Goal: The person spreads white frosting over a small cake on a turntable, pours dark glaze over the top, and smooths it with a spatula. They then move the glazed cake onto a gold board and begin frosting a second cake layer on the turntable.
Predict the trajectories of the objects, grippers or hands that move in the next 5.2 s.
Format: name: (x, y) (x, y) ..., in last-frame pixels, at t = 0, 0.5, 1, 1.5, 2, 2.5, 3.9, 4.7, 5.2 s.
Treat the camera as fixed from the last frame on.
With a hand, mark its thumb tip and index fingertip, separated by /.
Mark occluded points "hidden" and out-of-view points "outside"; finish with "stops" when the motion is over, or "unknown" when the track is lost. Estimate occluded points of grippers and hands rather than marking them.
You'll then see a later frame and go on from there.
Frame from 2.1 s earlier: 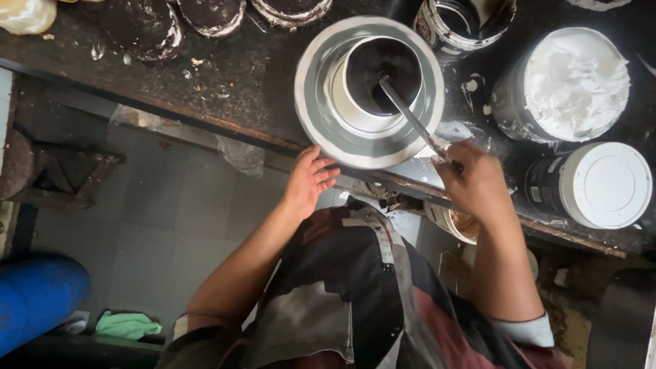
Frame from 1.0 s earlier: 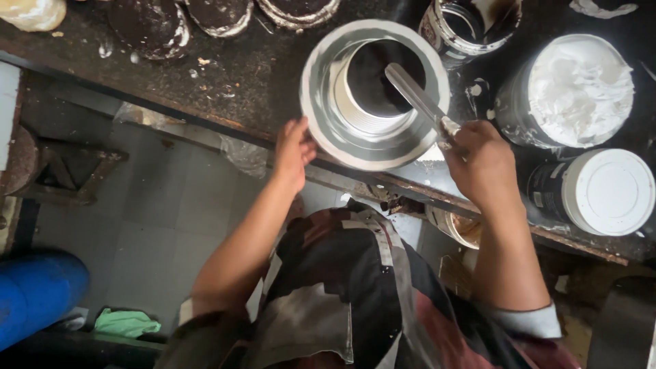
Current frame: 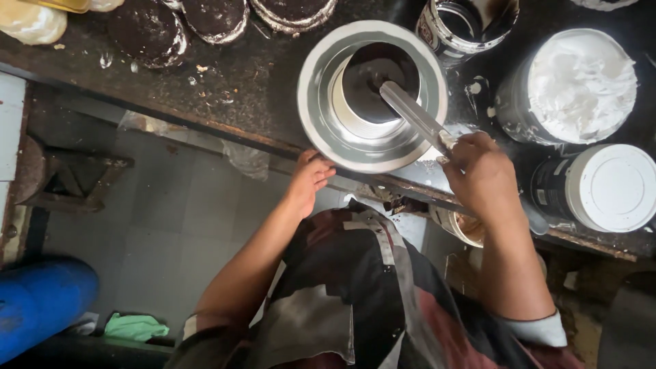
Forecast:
round grey cake turntable: (372, 97) (370, 97) (369, 95) (367, 96) (366, 93) (372, 96) (347, 98) (388, 71) (407, 87)
small white cake with dark glaze: (376, 89) (377, 86) (375, 87) (371, 84) (372, 83) (378, 85) (351, 84) (396, 58) (411, 78)
long metal spatula: (441, 139) (441, 141) (440, 143) (435, 144) (429, 151) (480, 46) (486, 148) (485, 112) (534, 130)
left hand: (323, 163)/(322, 151) (322, 165)/(322, 150) (323, 166)/(322, 150) (321, 165)/(320, 152) (312, 157)/(315, 146) (316, 154)/(315, 140) (227, 260)/(214, 207) (328, 78)/(295, 55) (362, 146)/(357, 148)
right hand: (446, 166)/(453, 162) (443, 167)/(451, 155) (443, 171)/(451, 163) (440, 171)/(446, 160) (441, 173)/(440, 162) (473, 77)/(481, 77) (516, 152)/(547, 131) (473, 137)/(480, 133) (527, 153)/(524, 142)

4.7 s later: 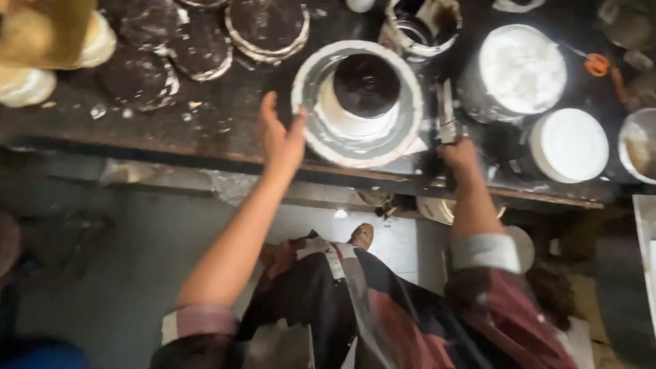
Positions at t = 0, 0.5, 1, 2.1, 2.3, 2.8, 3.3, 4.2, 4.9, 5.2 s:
round grey cake turntable: (357, 105) (373, 114) (388, 127) (384, 123) (383, 123) (380, 122) (374, 121) stops
small white cake with dark glaze: (363, 93) (379, 105) (399, 115) (399, 109) (402, 108) (398, 105) (396, 100) (392, 91) (394, 94) (390, 99)
long metal spatula: (447, 125) (489, 144) (468, 152) (462, 147) (462, 147) (465, 148) (465, 146) (466, 147) (493, 160) (468, 155)
left hand: (303, 113)/(270, 94) (341, 169)/(336, 170) (320, 152)/(310, 150) (319, 146)/(311, 144) (318, 145)/(310, 142) (313, 143)/(311, 140) (310, 143)/(309, 141) (310, 141)/(308, 139) (302, 135)/(318, 135) (302, 140)/(324, 145)
right hand: (439, 148)/(445, 144) (484, 165)/(480, 156) (469, 172)/(468, 162) (464, 164)/(463, 156) (466, 166)/(464, 158) (467, 165)/(466, 160) (467, 165)/(467, 159) (467, 168)/(466, 161) (491, 163)/(485, 160) (467, 156)/(467, 154)

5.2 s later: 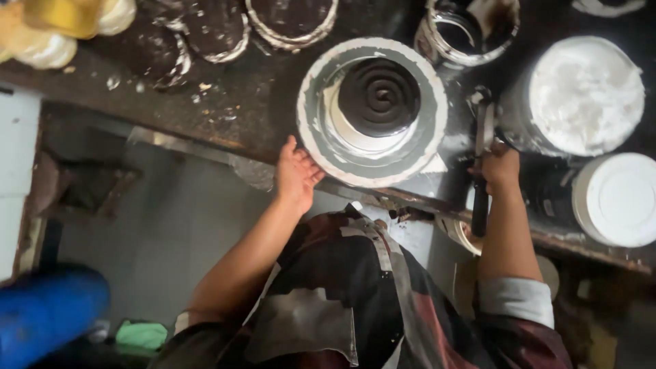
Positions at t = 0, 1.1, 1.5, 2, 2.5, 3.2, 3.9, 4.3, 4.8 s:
round grey cake turntable: (372, 114) (494, 170) stops
small white cake with dark glaze: (375, 104) (505, 162) stops
long metal spatula: (483, 154) (576, 176) stops
left hand: (291, 138)/(317, 142) (174, 198)/(187, 187) (151, 209)/(161, 198) (219, 166)/(227, 164) (254, 173)/(262, 167) (246, 224)/(256, 220) (169, 249)/(182, 239) (69, 263)/(81, 252) outside
right hand: (482, 155)/(483, 152) (283, 201)/(275, 189) (314, 175)/(291, 130) (324, 196)/(317, 153) (328, 239)/(341, 205) (344, 242)/(339, 211) (291, 231)/(268, 208) (143, 269)/(111, 249) (147, 216)/(125, 191)

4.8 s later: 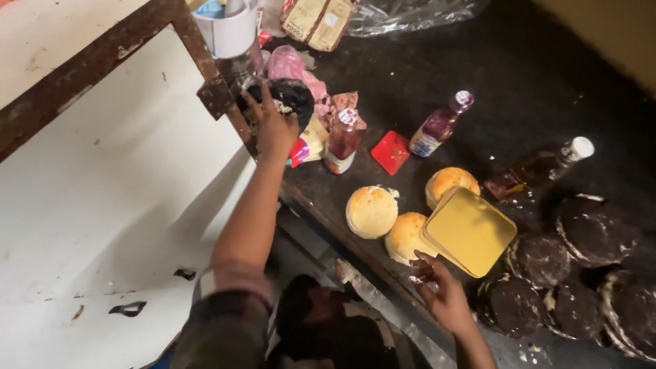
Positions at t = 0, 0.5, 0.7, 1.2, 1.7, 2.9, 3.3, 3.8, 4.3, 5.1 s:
small clear bag of chocolate sprinkles: hidden hidden hidden (238, 122) outside outside outside outside outside outside
black plastic bag: (285, 100) (412, 71) (401, 126) (401, 126) (401, 126) hidden hidden hidden hidden hidden
mottled grey rag: (261, 115) (373, 90) (409, 162) (409, 162) (409, 162) hidden hidden hidden hidden hidden
left hand: (293, 118)/(263, 88) (429, 124)/(441, 86) (363, 144)/(321, 126) (250, 124)/(237, 115) outside outside outside outside outside outside
right hand: (419, 287)/(417, 254) (494, 275)/(504, 259) (468, 294)/(481, 275) (463, 310)/(469, 290) outside outside outside outside outside outside

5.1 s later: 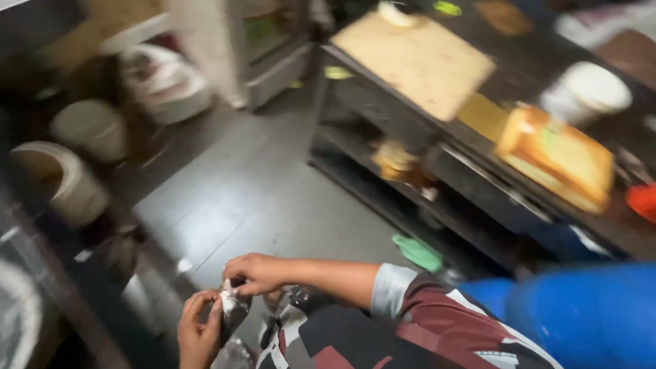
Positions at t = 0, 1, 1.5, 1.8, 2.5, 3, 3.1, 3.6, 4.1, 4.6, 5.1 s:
small clear bag of chocolate sprinkles: (233, 305) (294, 258) (198, 359) outside outside outside outside outside outside outside outside
left hand: (217, 304)/(216, 298) (277, 258)/(277, 250) (196, 347)/(198, 352) outside outside outside outside outside outside outside outside
right hand: (239, 293)/(227, 284) (299, 254)/(295, 248) (196, 335)/(184, 333) outside/(124, 368) outside outside outside outside outside outside outside

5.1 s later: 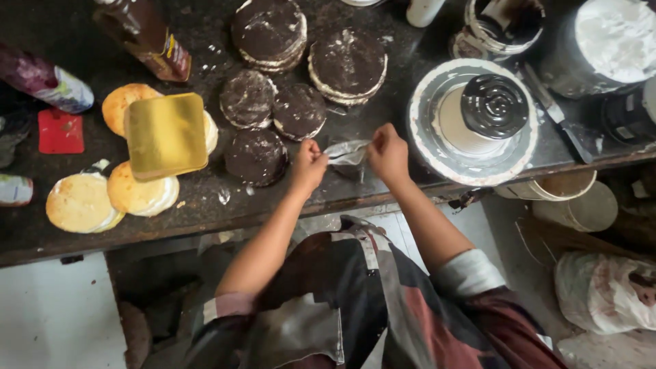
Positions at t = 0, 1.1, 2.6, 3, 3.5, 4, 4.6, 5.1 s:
small clear bag of chocolate sprinkles: (346, 160) (363, 144) (335, 143) (335, 143) (335, 143) (347, 146) (354, 152) (354, 152)
left hand: (327, 156)/(319, 152) (343, 161)/(359, 132) (385, 147)/(385, 150) (379, 141)/(379, 141) (377, 144)/(375, 139) (324, 140)/(326, 130) (342, 140)/(340, 131) (383, 140)/(385, 141)
right hand: (372, 144)/(377, 137) (348, 163)/(347, 155) (577, 153)/(593, 136) (528, 139)/(531, 128) (591, 161)/(602, 147) (382, 153)/(377, 143) (381, 152)/(378, 144) (519, 162)/(525, 150)

